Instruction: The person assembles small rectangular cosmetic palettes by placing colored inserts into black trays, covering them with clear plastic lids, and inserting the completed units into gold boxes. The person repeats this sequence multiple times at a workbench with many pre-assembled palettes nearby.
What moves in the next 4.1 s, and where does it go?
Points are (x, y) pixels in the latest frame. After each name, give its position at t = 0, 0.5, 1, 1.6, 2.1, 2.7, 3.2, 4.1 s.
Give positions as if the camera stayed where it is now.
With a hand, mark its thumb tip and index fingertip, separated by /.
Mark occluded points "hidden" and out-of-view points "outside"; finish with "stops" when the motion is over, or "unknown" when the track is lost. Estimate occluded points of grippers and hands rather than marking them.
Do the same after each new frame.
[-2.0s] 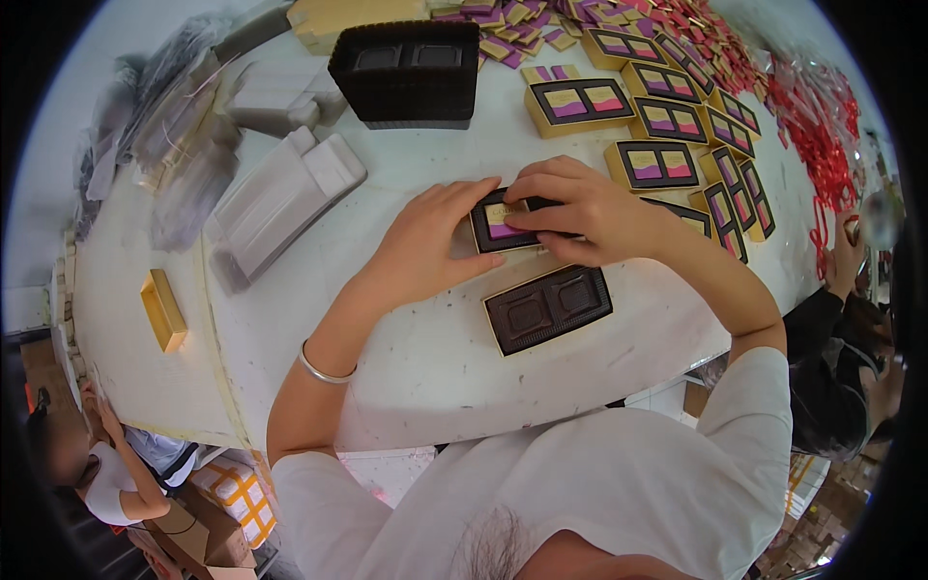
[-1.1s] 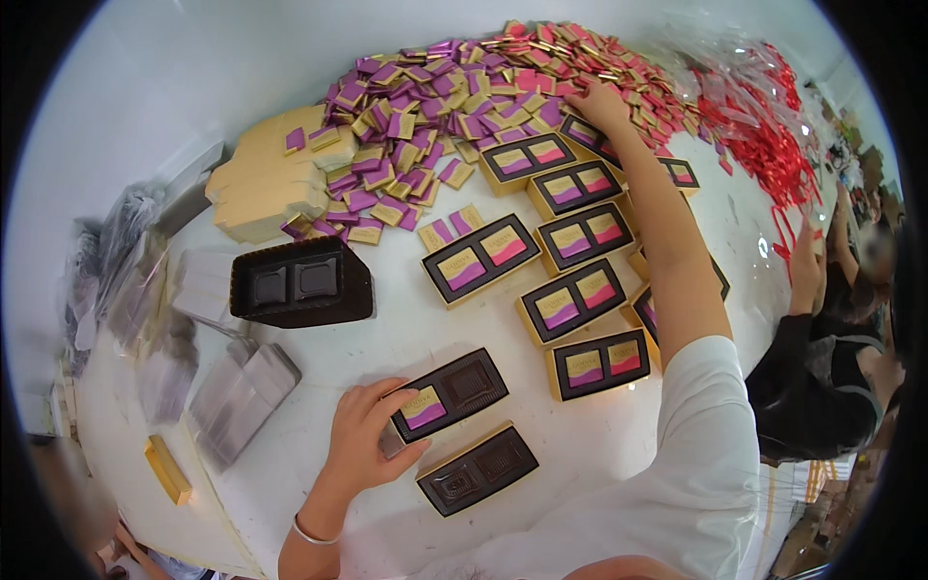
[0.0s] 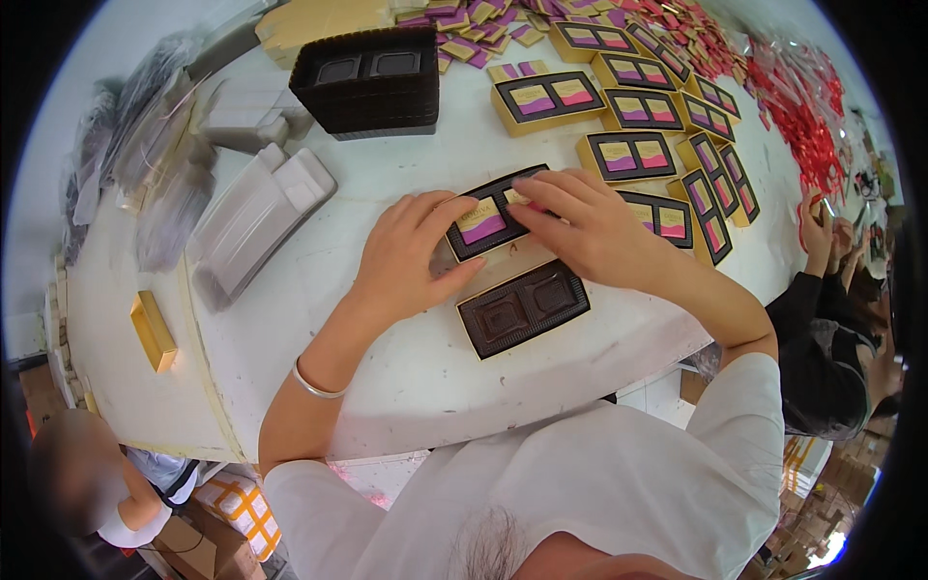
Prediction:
purple and gold insert: hidden hidden hidden (548, 228) (499, 380) (490, 404) (510, 309) (520, 304)
right hand: (530, 240)/(517, 207) (526, 214)/(525, 215) (535, 9)/outside (574, 259)/(542, 211) (534, 331)/(507, 324) (516, 408)/(510, 396) (513, 330)/(509, 305) outside

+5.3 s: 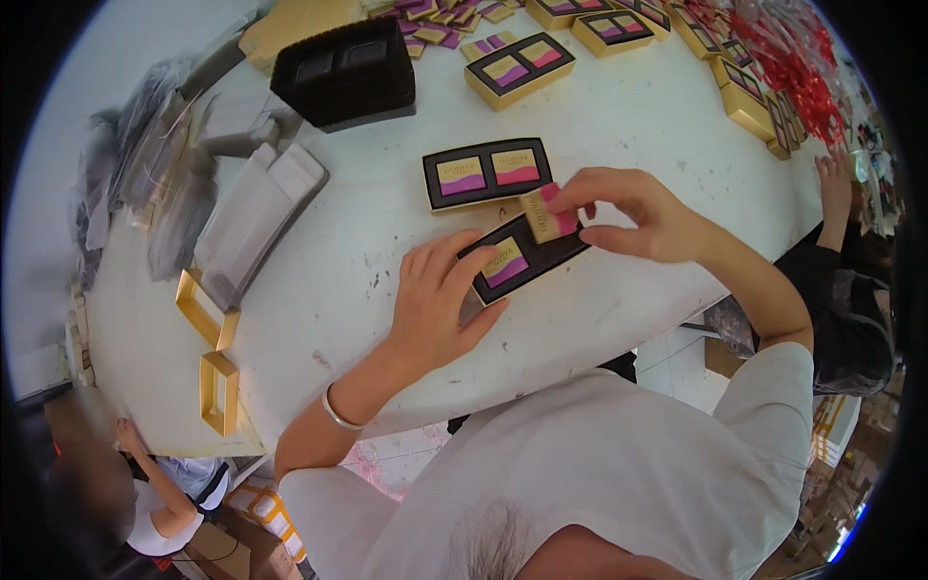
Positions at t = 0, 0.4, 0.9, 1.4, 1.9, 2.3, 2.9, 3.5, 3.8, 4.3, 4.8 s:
gold box with black tray: (487, 173) (487, 173) (487, 173) (487, 173) (487, 173) (487, 173) (569, 168) (693, 132) stops
gold box with black tray: (525, 249) (529, 253) (527, 253) (535, 253) (535, 253) (535, 253) (598, 260) (692, 238) stops
pink and gold insert: (550, 213) (555, 244) (549, 241) (561, 243) stops
gold box: (219, 391) (219, 391) (219, 391) (219, 391) (227, 379) (279, 375) (244, 342) (560, 280) (502, 307) (487, 331) (487, 331)
gold box: (207, 307) (207, 307) (207, 307) (207, 307) (207, 307) (207, 307) (196, 311) (458, 219) (468, 210) (468, 210) (499, 216)
black plastic tray: hidden hidden hidden hidden hidden hidden hidden (342, 44) (326, 6) (530, 197) (498, 207)
left hand: (497, 300)/(491, 251) (502, 299)/(503, 252) (503, 300)/(505, 250) (466, 298)/(441, 235) (245, 394)/(203, 374) (302, 403)/(249, 357) (269, 374)/(233, 335) (566, 333)/(524, 263) (512, 360)/(500, 274) (442, 265)/(409, 171) (475, 252)/(467, 163)
right hand: (585, 242)/(562, 216) (568, 258)/(565, 247) (561, 238)/(559, 229) (382, 49)/(385, 37) (335, 216)/(321, 210) (344, 223)/(316, 212) (539, 237)/(530, 192) (403, 47)/(390, 30) (390, 31)/(390, 2) (565, 160)/(541, 156) (567, 233)/(539, 206)

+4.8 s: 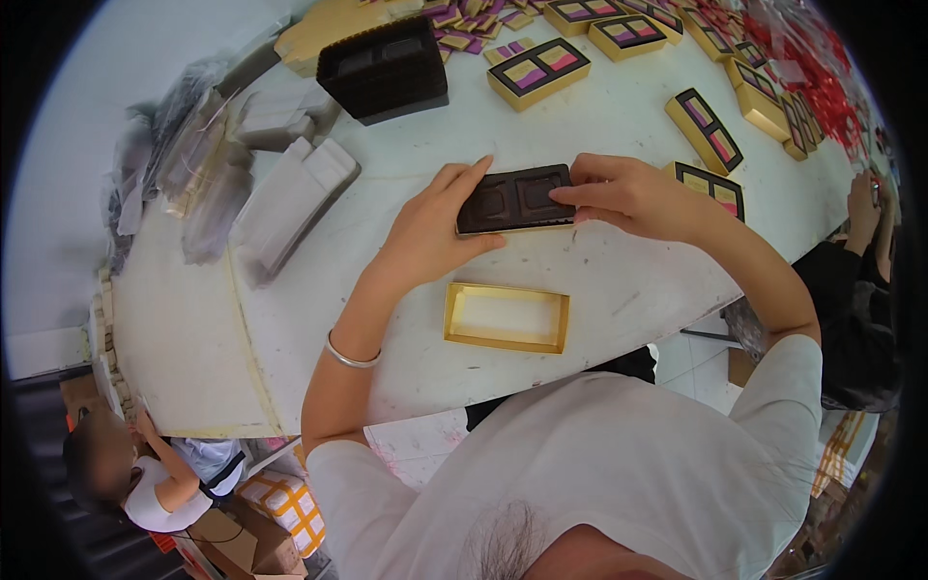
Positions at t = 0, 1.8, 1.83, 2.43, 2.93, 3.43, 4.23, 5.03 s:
gold box: (505, 318) (518, 301) (521, 295) (511, 272) (550, 282) (542, 278) (568, 261) (564, 256)
gold box: (518, 207) (518, 194) (518, 194) (518, 194) (518, 194) (518, 194) (518, 194) (522, 162)
black plastic tray: (518, 200) (518, 189) (518, 189) (518, 189) (518, 189) (518, 189) (518, 189) (522, 159)
black plastic tray: hidden (372, 52) (370, 53) (599, 267) (549, 274) (542, 272) (568, 258) (565, 255)
left hand: (496, 243)/(489, 159) (488, 338)/(499, 266) (493, 330)/(501, 259) (506, 312)/(501, 222) (511, 310)/(524, 240) (513, 311)/(523, 241) (548, 309)/(546, 232) (512, 220)/(486, 154)
right hand: (583, 224)/(556, 198) (410, 73)/(410, 50) (408, 74)/(411, 53) (625, 220)/(605, 202) (627, 291)/(604, 267) (601, 308)/(590, 292) outside (515, 175)/(505, 160)

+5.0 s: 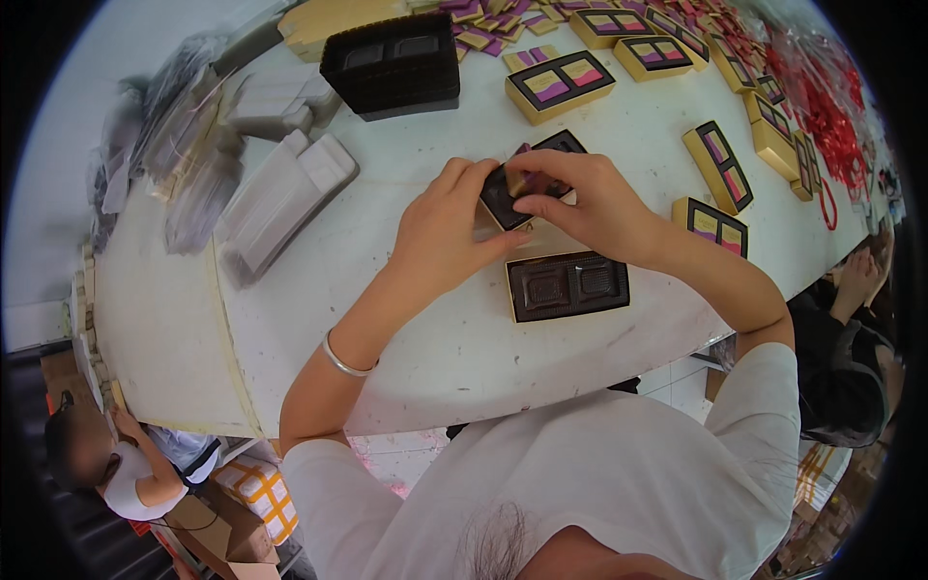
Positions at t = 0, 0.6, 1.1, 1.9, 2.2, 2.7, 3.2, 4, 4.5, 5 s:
purple and gold insert: (522, 171) (513, 204) (513, 204) (522, 203) stops
pink and gold insert: hidden hidden hidden hidden hidden hidden outside (664, 16) (577, 253) (603, 200)
pink and gold insert: hidden hidden hidden hidden hidden hidden hidden outside (684, 221) (631, 187)
left hand: (516, 241)/(496, 168) (524, 251)/(504, 175) (524, 249)/(504, 176) (518, 341)/(518, 259) (528, 329)/(520, 260) (531, 340)/(512, 257) (512, 285)/(483, 280) (533, 275)/(531, 240) (552, 260)/(561, 257) (596, 234)/(585, 176)
right hand: (527, 197)/(518, 180) (530, 217)/(527, 207) (530, 200)/(531, 199) (536, 89)/(517, 61) (556, 316)/(564, 302) (584, 196)/(588, 192) outside (659, 12)/outside (666, 205)/(650, 214) (622, 224)/(609, 194)

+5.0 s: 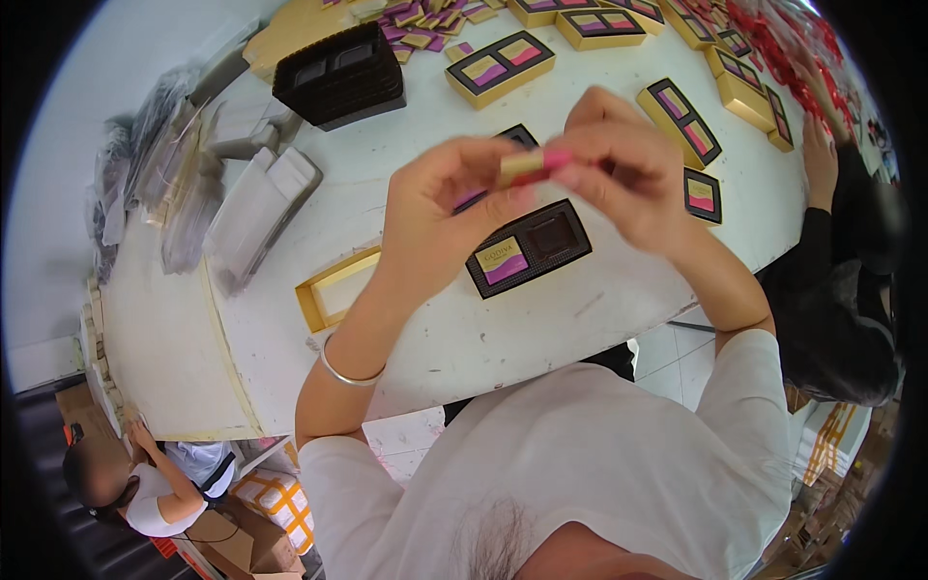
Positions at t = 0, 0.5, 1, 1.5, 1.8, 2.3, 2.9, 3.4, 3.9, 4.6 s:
gold box: (528, 249) (528, 249) (528, 249) (528, 249) (528, 249) (528, 249) (528, 249) (532, 244) (519, 240) (651, 147)
gold box: (490, 162) (492, 173) (492, 172) (486, 174) (487, 173) (487, 173) (487, 173) (487, 173) (475, 136) (623, 85)
black plastic tray: (490, 159) (492, 171) (494, 169) (489, 172) (486, 168) (486, 168) (486, 168) (486, 168) (477, 133) (625, 82)
black plastic tray: (528, 249) (528, 249) (528, 249) (528, 249) (528, 249) (528, 249) (528, 249) (532, 243) (518, 240) (653, 146)
pink and gold insert: (531, 164) (516, 167) (518, 163) (515, 164) (643, 79) stops
pink and gold insert: (571, 150) (536, 138) (541, 127) (533, 142) (566, 160) (568, 283) (568, 252) (547, 242) hidden hidden
gold box: (342, 287) (342, 287) (342, 287) (342, 287) (342, 287) (342, 287) (342, 287) (342, 287) (342, 287) (464, 229)
left hand: (527, 197)/(511, 145) (487, 214)/(472, 152) (486, 215)/(494, 171) (489, 216)/(489, 165) (507, 211)/(489, 160) (529, 255)/(551, 232) (541, 276)/(547, 250) (537, 279)/(536, 228) (471, 163)/(459, 132) (460, 264)/(448, 199)
right hand: (549, 183)/(530, 156) (511, 167)/(525, 154) (514, 153)/(522, 136) (511, 163)/(499, 127) (576, 162)/(547, 123) (587, 280)/(586, 278) (580, 261)/(569, 243) (553, 246)/(563, 233) (503, 258)/(484, 173) (414, 63)/(403, 40)

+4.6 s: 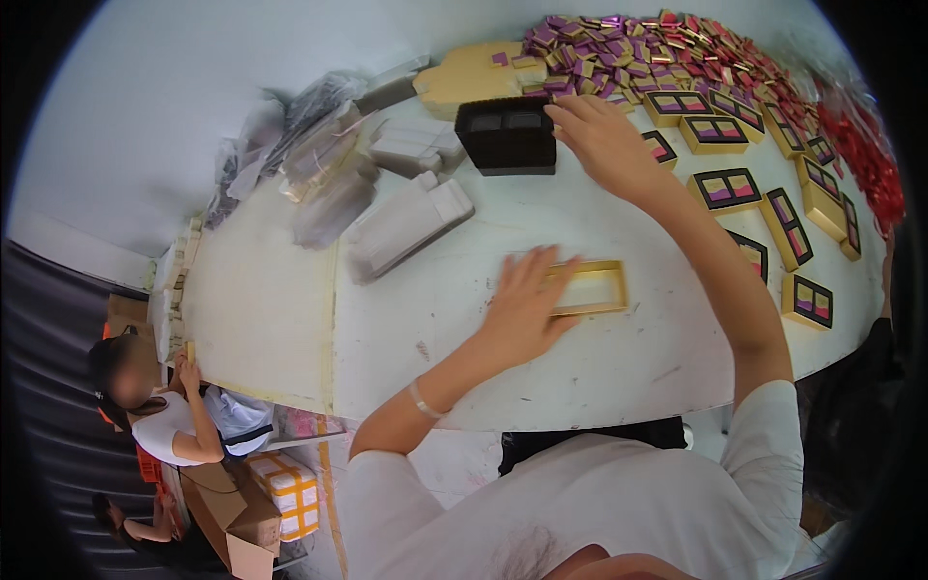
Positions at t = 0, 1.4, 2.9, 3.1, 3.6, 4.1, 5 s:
gold box: (580, 289) (567, 290) (597, 294) (595, 305) (593, 304) (595, 304) (587, 323)
black plastic tray: (506, 117) (612, 287) (600, 287) (598, 297) (595, 299) (595, 299) (587, 321)
gold box: hidden hidden (398, 330) (398, 330) (398, 330) (398, 330) (506, 255)
left hand: (566, 319)/(571, 261) (575, 316)/(574, 236) (576, 321)/(584, 254) (572, 325)/(585, 261) (580, 330)/(584, 268) (583, 336)/(582, 272) (472, 304)/(474, 265)
right hand: (565, 141)/(559, 119) (657, 247)/(660, 266) (652, 318)/(628, 283) (661, 316)/(639, 290) (647, 332)/(633, 305) (630, 352)/(629, 305) (536, 143)/(533, 128)

